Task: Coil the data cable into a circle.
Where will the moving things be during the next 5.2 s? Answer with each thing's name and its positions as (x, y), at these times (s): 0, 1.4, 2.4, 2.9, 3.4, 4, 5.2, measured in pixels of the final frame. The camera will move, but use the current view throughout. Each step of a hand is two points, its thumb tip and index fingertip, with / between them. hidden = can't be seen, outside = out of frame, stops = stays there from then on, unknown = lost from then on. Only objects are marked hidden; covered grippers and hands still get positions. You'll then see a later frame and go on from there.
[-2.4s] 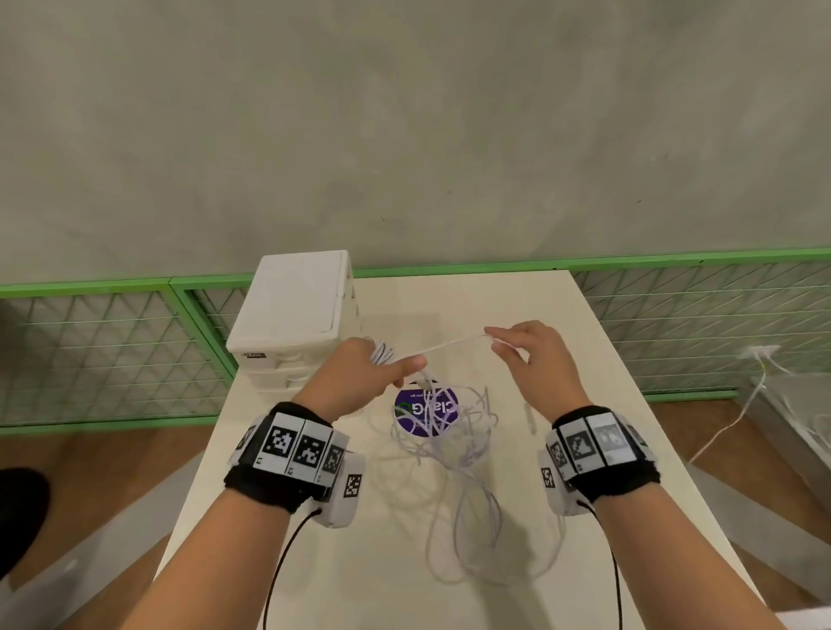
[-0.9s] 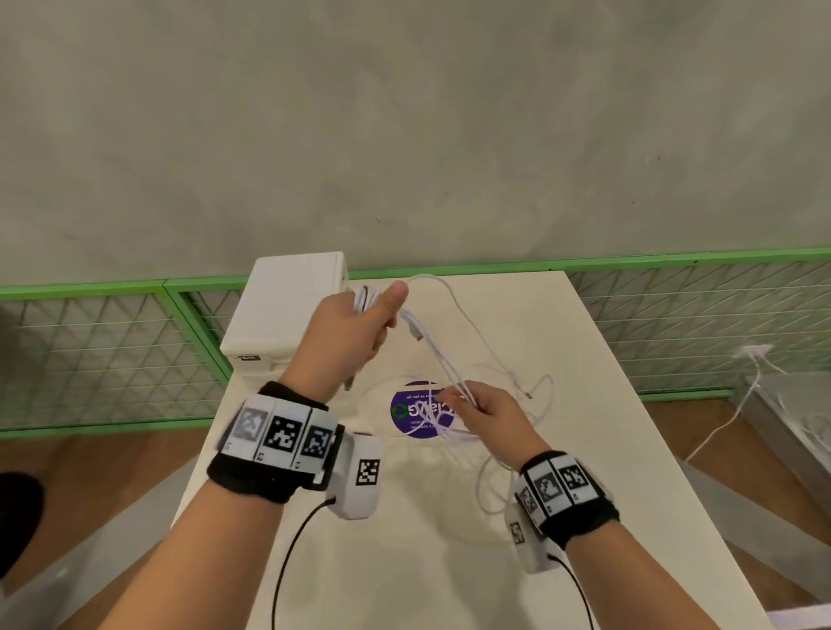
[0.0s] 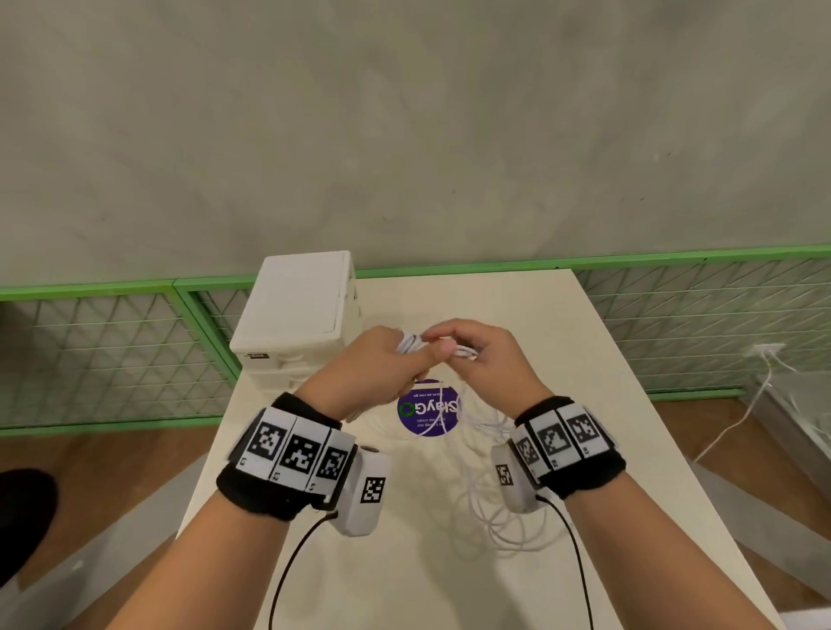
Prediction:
white data cable: (448, 390) (453, 413) (459, 375) (434, 373) (434, 371) (408, 402) (433, 393)
left hand: (454, 340)/(420, 378) (459, 369)/(427, 394) (295, 274)/(291, 296) (425, 297)/(414, 322) (435, 299)/(439, 337) (386, 314)/(377, 322) (393, 342)/(394, 367)
right hand: (441, 352)/(423, 331) (435, 381)/(439, 373) (545, 394)/(543, 389) (426, 372)/(420, 343) (442, 358)/(431, 376) (427, 425)/(412, 427) (496, 385)/(491, 384)

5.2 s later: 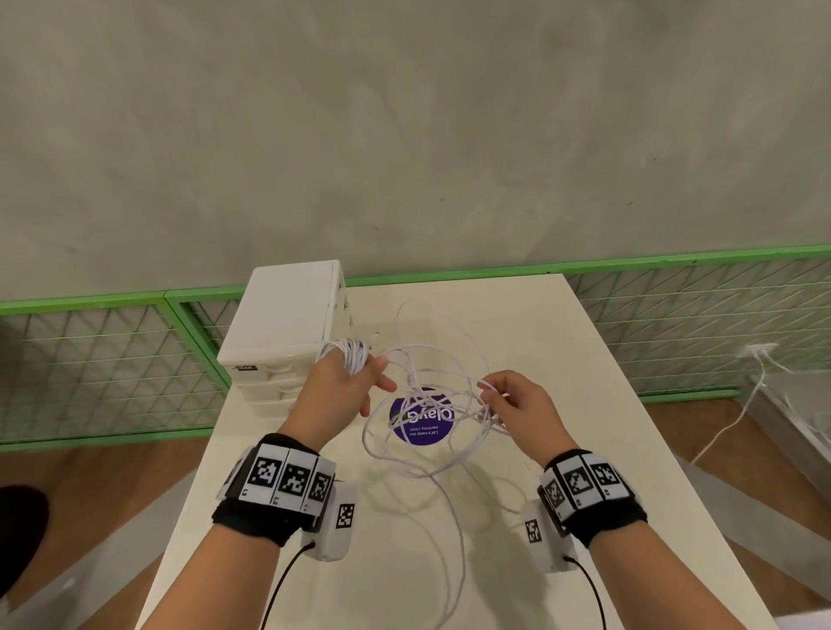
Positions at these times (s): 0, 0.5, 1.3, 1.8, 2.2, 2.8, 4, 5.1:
white data cable: (422, 403) (427, 394) (395, 401) (401, 388) (375, 401) (375, 409) (389, 410) (425, 390)
left hand: (380, 352)/(381, 377) (382, 352)/(385, 380) (368, 352)/(381, 389) (381, 357)/(389, 386) (340, 353)/(356, 390) (369, 376)/(375, 399) (408, 394)/(380, 392) (379, 381)/(372, 396)
right hand: (486, 393)/(480, 392) (505, 374)/(496, 373) (465, 425)/(473, 410) (412, 431)/(414, 411) (401, 435)/(418, 429) (410, 423)/(407, 419) (416, 412)/(415, 373) (514, 349)/(498, 359)

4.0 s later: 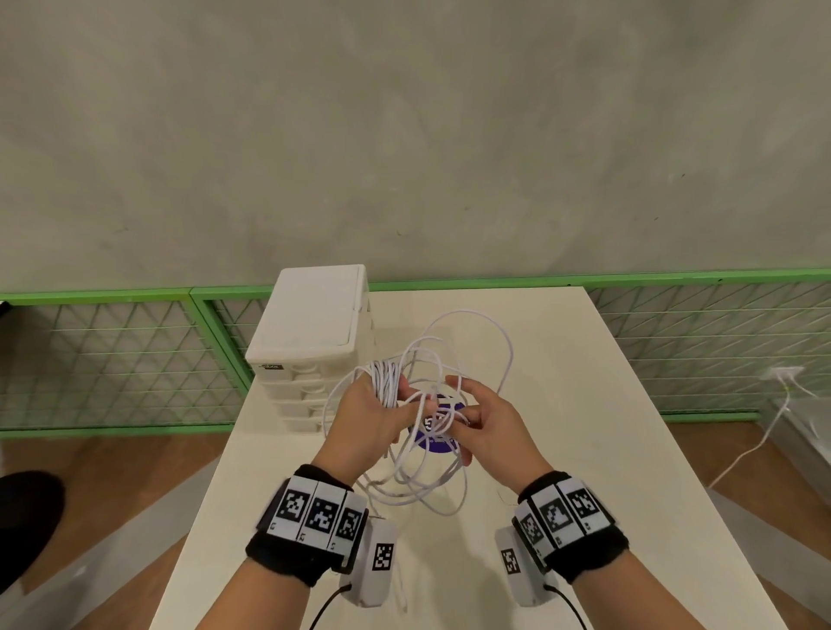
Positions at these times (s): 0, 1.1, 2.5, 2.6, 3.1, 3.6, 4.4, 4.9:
white data cable: (415, 416) (452, 398) (448, 418) (439, 425) (437, 425) (447, 428) (457, 389) (437, 408)
left hand: (436, 401)/(408, 398) (407, 386)/(399, 401) (405, 404)/(384, 410) (429, 411)/(409, 416) (399, 405)/(368, 416) (444, 379)/(402, 381) (362, 367)/(349, 377) (428, 385)/(412, 392)
right hand: (441, 419)/(442, 380) (543, 361)/(526, 370) (494, 354)/(483, 349) (467, 365)/(456, 359) (560, 337)/(543, 328) (446, 389)/(431, 369) (570, 395)/(572, 393) (427, 429)/(446, 424)

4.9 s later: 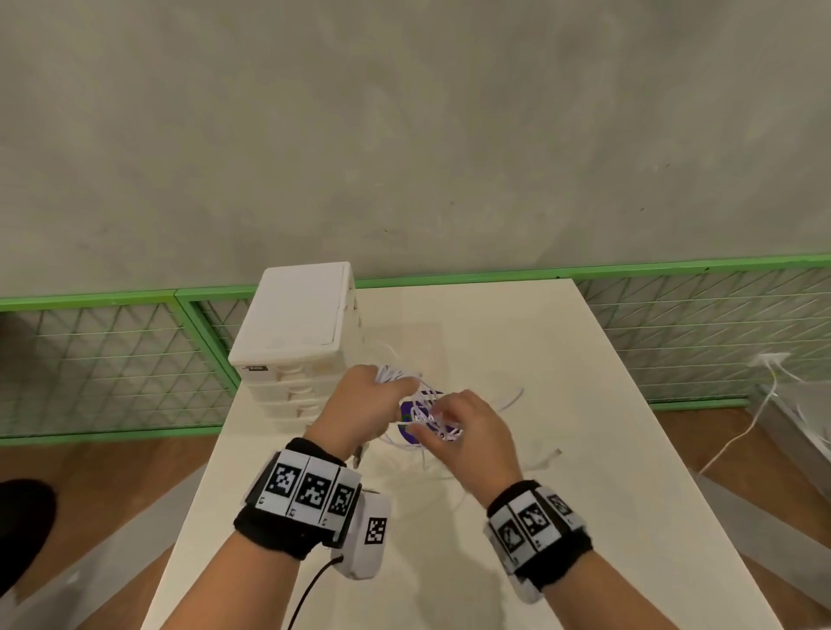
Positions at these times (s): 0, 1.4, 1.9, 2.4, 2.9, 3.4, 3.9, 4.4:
white data cable: (422, 405) (399, 379) (393, 367) (409, 365) (420, 365) (415, 378) (438, 382) (438, 390)
left hand: (412, 382)/(396, 391) (365, 318)/(352, 345) (353, 310)/(342, 348) (393, 377)/(378, 388) (396, 359)/(394, 386) (407, 358)/(405, 380) (387, 376)/(396, 385) (417, 398)/(401, 395)
right hand: (412, 427)/(432, 422) (456, 402)/(440, 365) (441, 380)/(430, 407) (461, 345)/(451, 371) (483, 328)/(486, 319) (411, 426)/(423, 386) (443, 398)/(442, 398) (450, 395)/(443, 395)

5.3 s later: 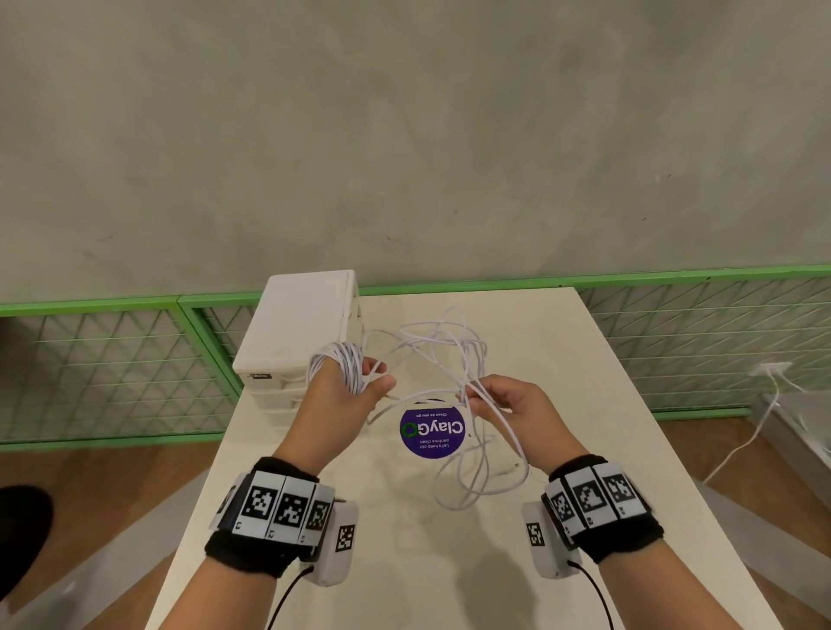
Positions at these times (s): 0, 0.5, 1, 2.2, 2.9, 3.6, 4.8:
white data cable: (448, 383) (448, 388) (444, 404) (419, 437) (426, 424) (437, 453) (431, 443)
left hand: (388, 373)/(378, 365) (377, 384)/(375, 390) (403, 380)/(399, 381) (419, 389)/(395, 395) (410, 398)/(390, 406) (426, 413)/(411, 414) (424, 417)/(409, 425)
right hand: (468, 402)/(459, 397) (459, 416)/(452, 408) (476, 360)/(472, 361) (437, 383)/(423, 395) (474, 373)/(463, 397) (458, 374)/(435, 381) (473, 410)/(456, 382)

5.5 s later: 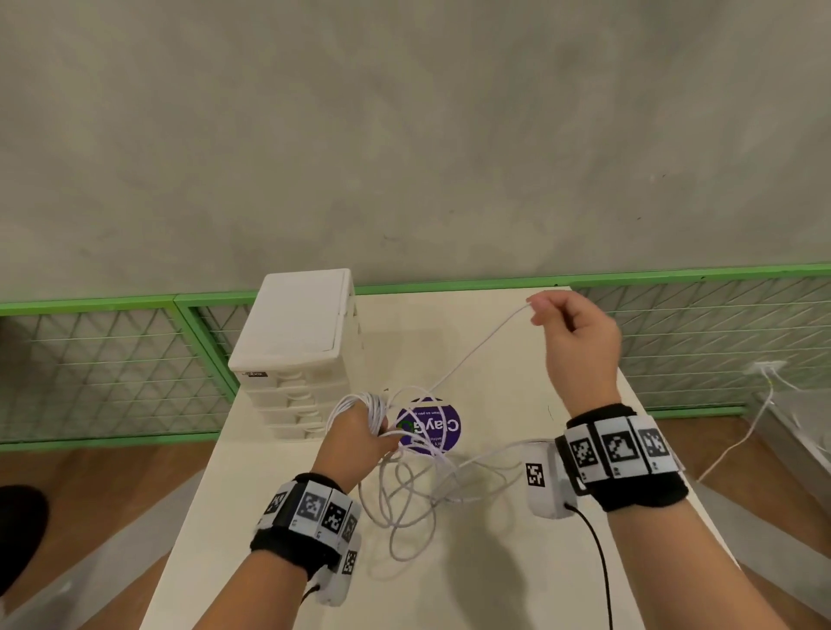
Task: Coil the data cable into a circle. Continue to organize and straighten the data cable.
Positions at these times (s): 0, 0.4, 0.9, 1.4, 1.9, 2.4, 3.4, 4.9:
white data cable: (415, 448) (438, 455) (416, 439) (417, 437) (422, 425) (442, 428) (416, 404) (374, 388)
left hand: (402, 432)/(384, 439) (388, 431)/(382, 443) (384, 396)/(371, 405) (366, 384)/(371, 392) (383, 384)/(376, 402) (440, 424)/(417, 410) (379, 368)/(396, 381) (327, 360)/(314, 381)
right hand: (538, 299)/(530, 304) (582, 343)/(571, 345) (546, 349)/(549, 335) (468, 438)/(464, 448) (469, 397)/(455, 405) (453, 372)/(439, 378) (442, 429)/(433, 443) (572, 427)/(582, 431)

